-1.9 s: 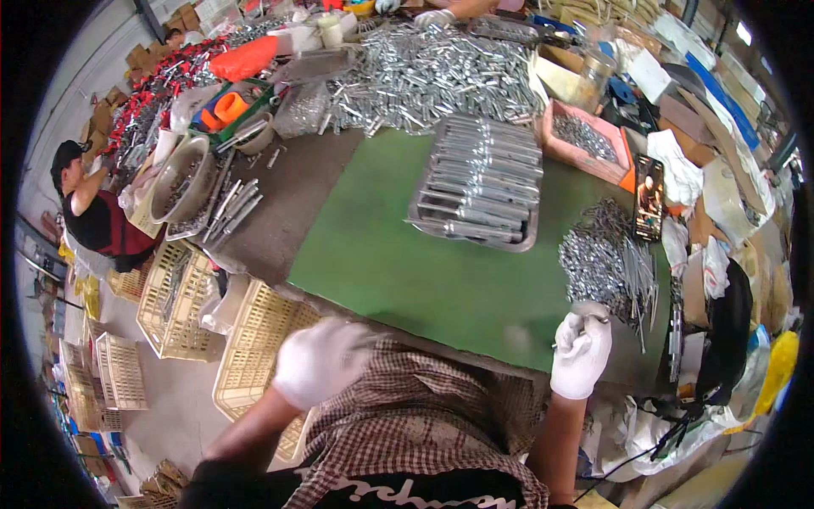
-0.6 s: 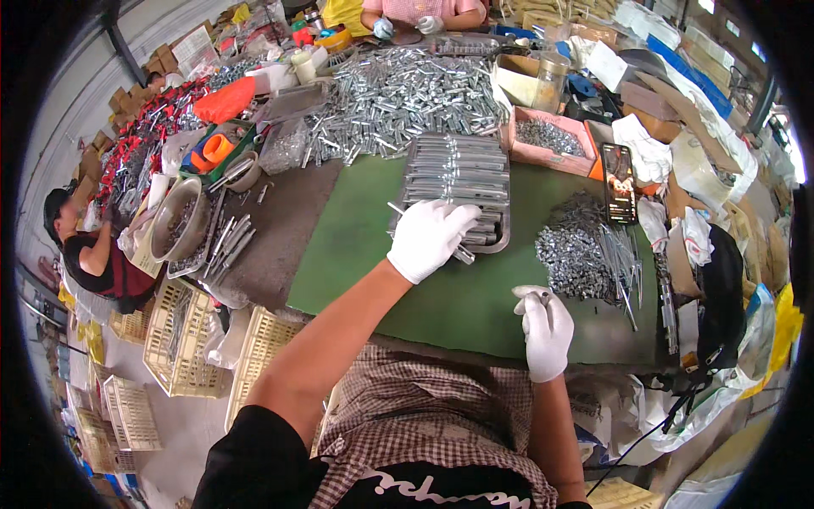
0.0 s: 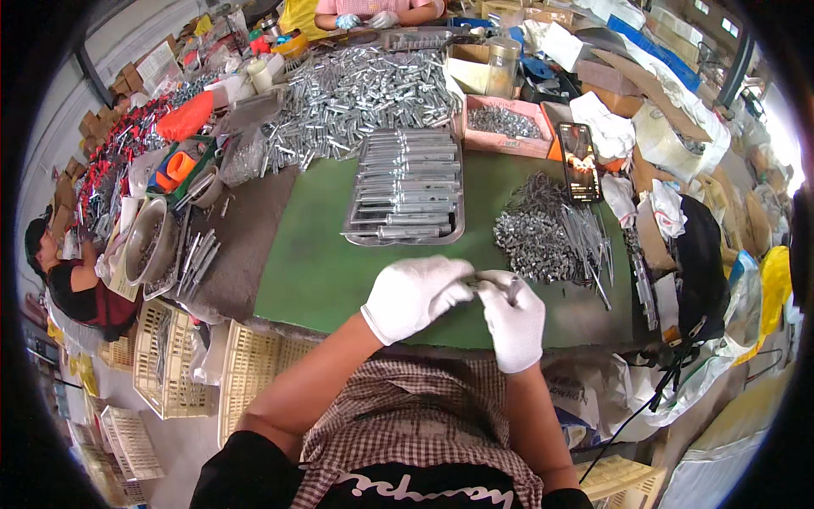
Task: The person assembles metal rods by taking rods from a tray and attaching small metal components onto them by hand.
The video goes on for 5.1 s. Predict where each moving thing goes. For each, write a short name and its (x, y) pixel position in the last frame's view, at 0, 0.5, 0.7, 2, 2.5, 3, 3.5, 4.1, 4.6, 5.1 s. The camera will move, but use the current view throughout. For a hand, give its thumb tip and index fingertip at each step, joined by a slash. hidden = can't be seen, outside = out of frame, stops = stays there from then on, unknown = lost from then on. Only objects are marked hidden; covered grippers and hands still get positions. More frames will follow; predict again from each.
silver metal rod with sleeve: (430, 282) (444, 307) (443, 311) (445, 329) (445, 328) (448, 332) (447, 331) (446, 332) (443, 329) (462, 324)
small metal hand tool: (514, 291) (534, 306) (531, 310) (516, 320) (519, 322) (554, 281) (514, 331) (517, 326) (545, 307) (548, 313)
left hand: (463, 287)/(463, 270) (469, 321)/(470, 299) (468, 318)/(481, 295) (477, 331)/(485, 320) (476, 329)/(484, 319) (474, 335)/(485, 324) (478, 334)/(483, 324) (474, 334)/(490, 316) (473, 334)/(489, 317) (483, 326)/(479, 323)
right hand: (480, 286)/(479, 279) (515, 301)/(500, 299) (514, 310)/(504, 315) (507, 323)/(510, 314) (514, 329)/(515, 319) (540, 284)/(547, 277) (510, 330)/(511, 324) (508, 328)/(517, 324) (568, 284)/(542, 317) (548, 290)/(540, 319)

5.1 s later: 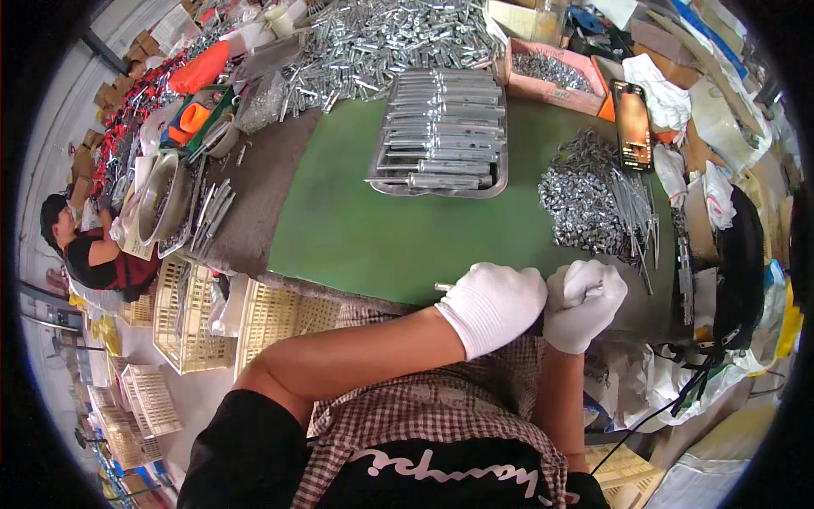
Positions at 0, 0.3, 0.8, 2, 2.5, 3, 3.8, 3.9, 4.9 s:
small metal hand tool: (590, 293) (562, 292) (553, 288) (604, 271) (602, 245) (599, 285) (572, 298) (569, 300) (590, 281)
left hand: (518, 296)/(514, 291) (358, 329)/(352, 308) (467, 150)/(465, 128) (505, 295)/(518, 288) (508, 297)/(525, 287) (509, 298)/(520, 289) (510, 296)/(522, 289) (510, 296)/(522, 289) (509, 299)/(529, 281)
right hand: (594, 266)/(581, 298) (587, 258)/(572, 255) (567, 252)/(544, 250) (590, 260)/(591, 255) (591, 249)/(591, 230) (584, 278)/(587, 271) (561, 289)/(563, 282) (553, 295)/(555, 287) (617, 253)/(582, 287)

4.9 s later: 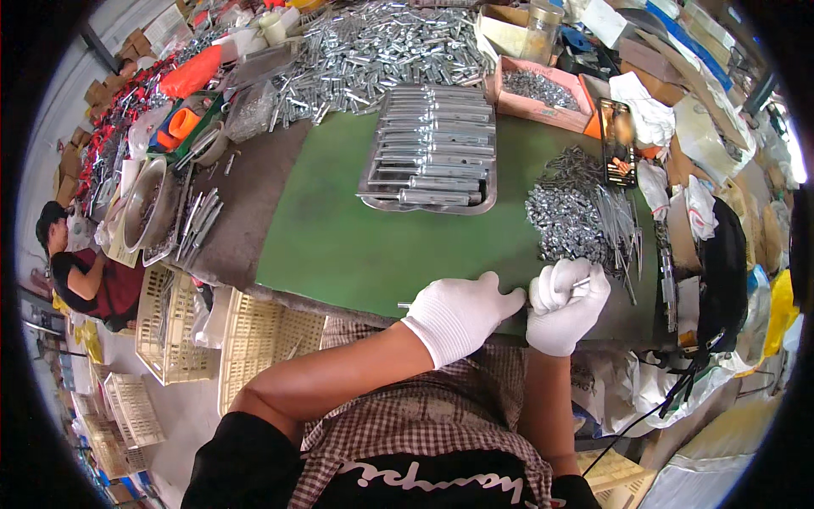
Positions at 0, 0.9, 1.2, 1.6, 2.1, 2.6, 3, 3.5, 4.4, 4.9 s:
silver metal rod with sleeve: hidden hidden hidden (436, 112) (506, 247) (476, 282) (471, 295) (474, 305) stops
small metal hand tool: (576, 291) (550, 297) (543, 303) (539, 302) (556, 298) (570, 295) (584, 299) (595, 241) (584, 299) (582, 292)
left hand: (495, 310)/(515, 292) (316, 291)/(314, 271) (464, 136)/(454, 121) (454, 134)/(449, 119) (521, 274)/(537, 255) (502, 296)/(525, 284) (495, 302)/(511, 296) (497, 310)/(515, 299) stops
right hand: (601, 263)/(568, 297) (573, 263)/(548, 248) (558, 268)/(533, 267) (553, 271)/(526, 266) (575, 278)/(553, 264) (551, 294)/(544, 291) (569, 292)/(563, 288) (589, 247)/(598, 232) (571, 286)/(574, 285) (572, 286)/(576, 283)

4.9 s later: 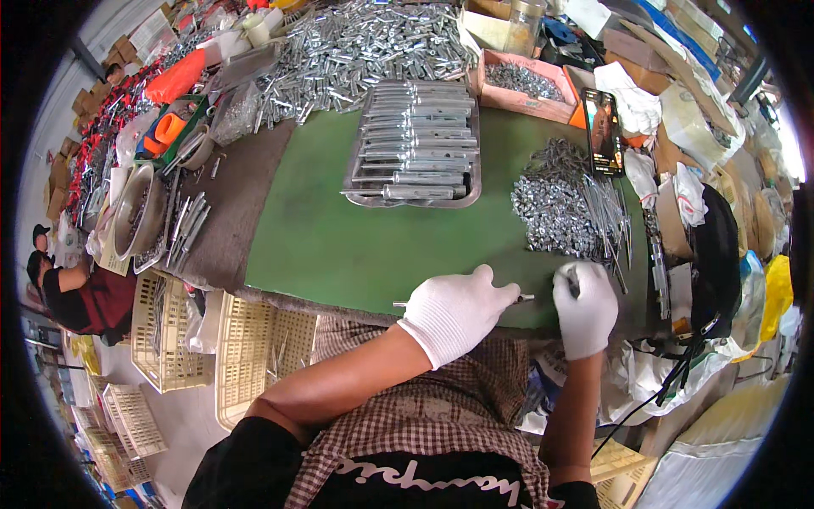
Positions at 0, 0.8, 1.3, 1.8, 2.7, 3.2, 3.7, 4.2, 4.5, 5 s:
silver metal rod with sleeve: hidden hidden hidden hidden (424, 155) (467, 273) (460, 289) (458, 294) stops
small metal hand tool: (572, 284) (558, 291) (560, 295) (543, 294) (536, 307) (539, 281) (553, 290) (583, 271) (576, 212) (572, 218)
left hand: (492, 303)/(503, 292) (490, 304)/(512, 285) (495, 308)/(501, 294) (297, 348)/(286, 327) (451, 170)/(453, 150) (494, 295)/(505, 271) (492, 302)/(508, 286) (483, 302)/(502, 293) stops
right hand: (562, 277)/(566, 274) (537, 296)/(541, 271) (560, 272)/(544, 295) (566, 255)/(550, 257) (557, 258)/(529, 239) (535, 273)/(516, 279) (538, 290)/(528, 306) (569, 267)/(568, 267) (572, 218)/(578, 205) (568, 222)/(572, 210)

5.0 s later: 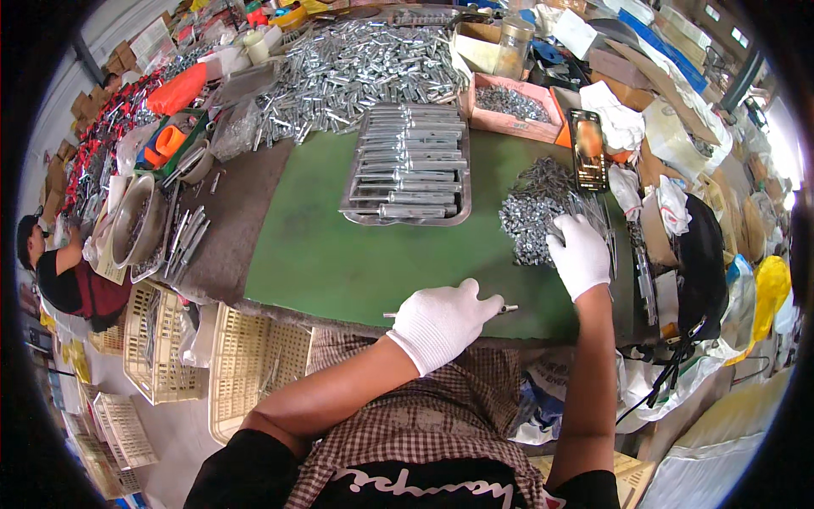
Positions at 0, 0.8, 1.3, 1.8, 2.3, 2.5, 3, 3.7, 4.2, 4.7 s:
silver metal rod with sleeve: (450, 312) (451, 312) (452, 311) (461, 304) (462, 304) (462, 303) (457, 316) (473, 305) (456, 325) (457, 316)
small metal hand tool: (557, 233) (584, 238) (565, 231) (532, 286) (548, 298) (530, 305) (581, 271) (566, 296) (521, 323) (535, 312)
left hand: (475, 314)/(489, 305) (475, 316)/(491, 304) (478, 313)/(489, 306) (483, 315)/(502, 302) (489, 309)/(501, 301) (489, 310)/(499, 301) (484, 318)/(497, 310) (501, 313)/(512, 304) (485, 325)/(499, 311) (483, 322)/(503, 304)
right hand: (554, 237)/(557, 225) (576, 240)/(579, 231) (557, 234)/(563, 227) (521, 293)/(524, 277) (534, 305)/(535, 286) (522, 307)/(526, 287) (569, 270)/(576, 264) (556, 295)/(558, 288) (519, 322)/(522, 313) (522, 312)/(532, 298)

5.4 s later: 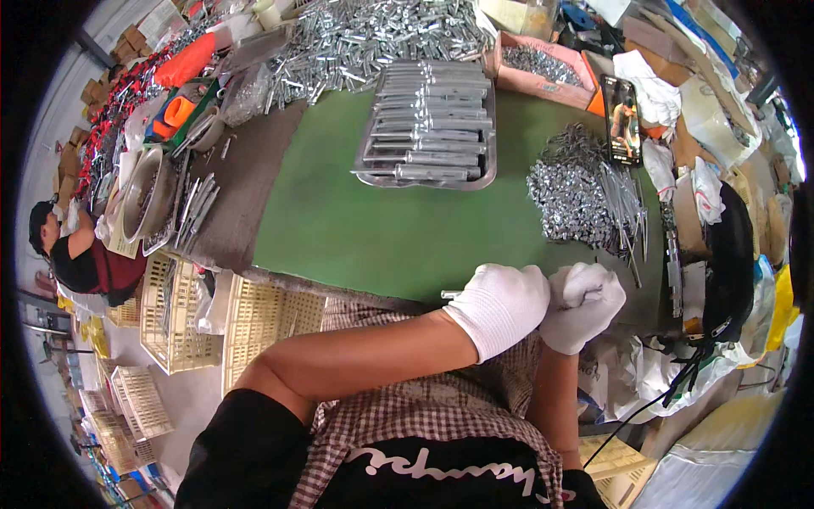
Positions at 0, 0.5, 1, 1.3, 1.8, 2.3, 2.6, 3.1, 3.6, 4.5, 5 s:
silver metal rod with sleeve: (501, 296) (274, 326) hidden hidden hidden hidden hidden hidden hidden hidden hidden
silver metal rod with sleeve: (413, 172) (413, 172) (417, 175) (410, 204) (454, 281) (465, 284) (469, 284) (468, 287) (465, 287) (479, 294) (477, 293)
small metal hand tool: (589, 295) (562, 283) (554, 286) (552, 297) (544, 287) (556, 291) (558, 290) (566, 247) (542, 287) (610, 267) (610, 250)
left hand: (520, 296)/(516, 292) (285, 323)/(275, 304) (438, 200)/(427, 169) (434, 220)/(439, 200) (479, 297)/(499, 273) (490, 293)/(515, 281) (497, 291)/(512, 282) (493, 288)/(505, 282) (496, 288)/(509, 278) (506, 299)/(516, 288) (503, 297)/(514, 288)
right hand: (591, 271)/(575, 301) (583, 256)/(568, 245) (571, 259)/(550, 248) (567, 262)/(544, 247) (528, 290)/(520, 290) (537, 293)/(534, 285) (535, 293)/(537, 285) (562, 251)/(566, 247) (531, 288)/(537, 281) (605, 260)/(613, 258) (601, 249)/(606, 245)

